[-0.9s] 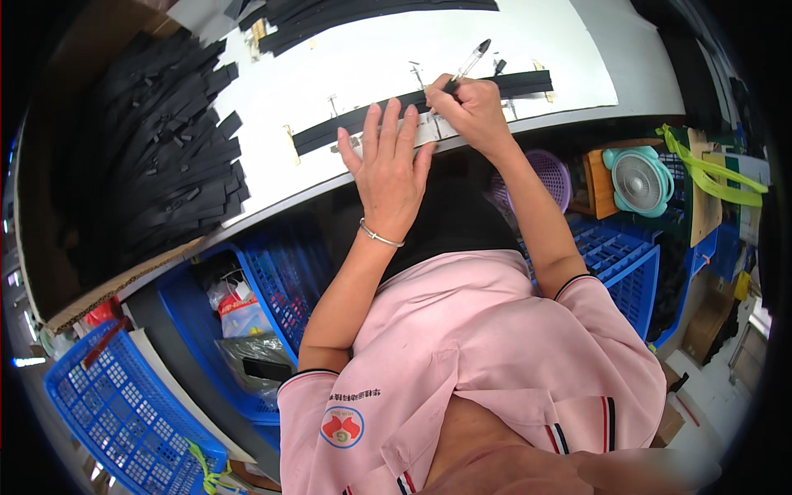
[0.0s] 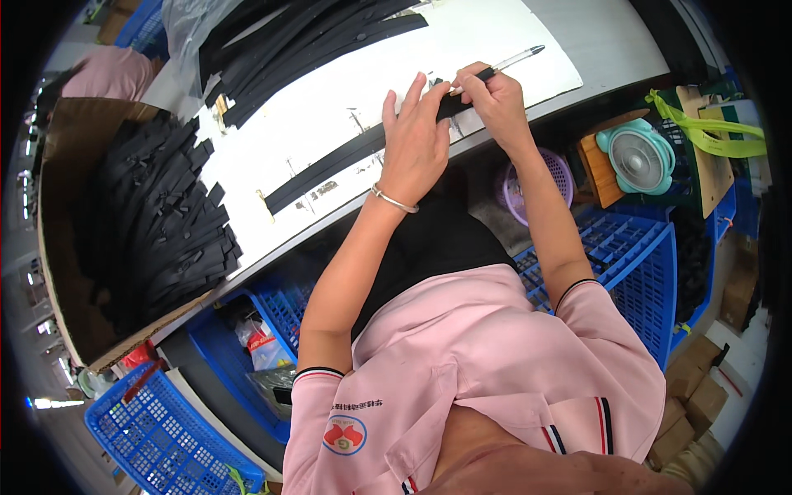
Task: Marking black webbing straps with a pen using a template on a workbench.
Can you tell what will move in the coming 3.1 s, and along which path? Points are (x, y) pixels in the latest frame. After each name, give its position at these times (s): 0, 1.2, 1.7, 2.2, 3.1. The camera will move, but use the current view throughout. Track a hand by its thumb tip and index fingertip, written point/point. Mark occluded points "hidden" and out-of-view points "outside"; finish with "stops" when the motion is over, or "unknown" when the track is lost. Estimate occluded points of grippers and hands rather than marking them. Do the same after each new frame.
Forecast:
pen with black grip: (497, 68) (489, 79) (489, 80) (525, 79) (518, 75)
black zipper strap: (381, 136) (381, 136) (374, 141) (369, 91) (372, 105)
left hand: (451, 122)/(451, 95) (442, 118)/(438, 108) (441, 122)/(439, 105) (428, 103)/(408, 76) (211, 217)/(191, 223)
right hand: (461, 75)/(455, 85) (452, 90)/(451, 97) (459, 93)/(460, 102) (488, 81)/(480, 86) (477, 77)/(470, 83)

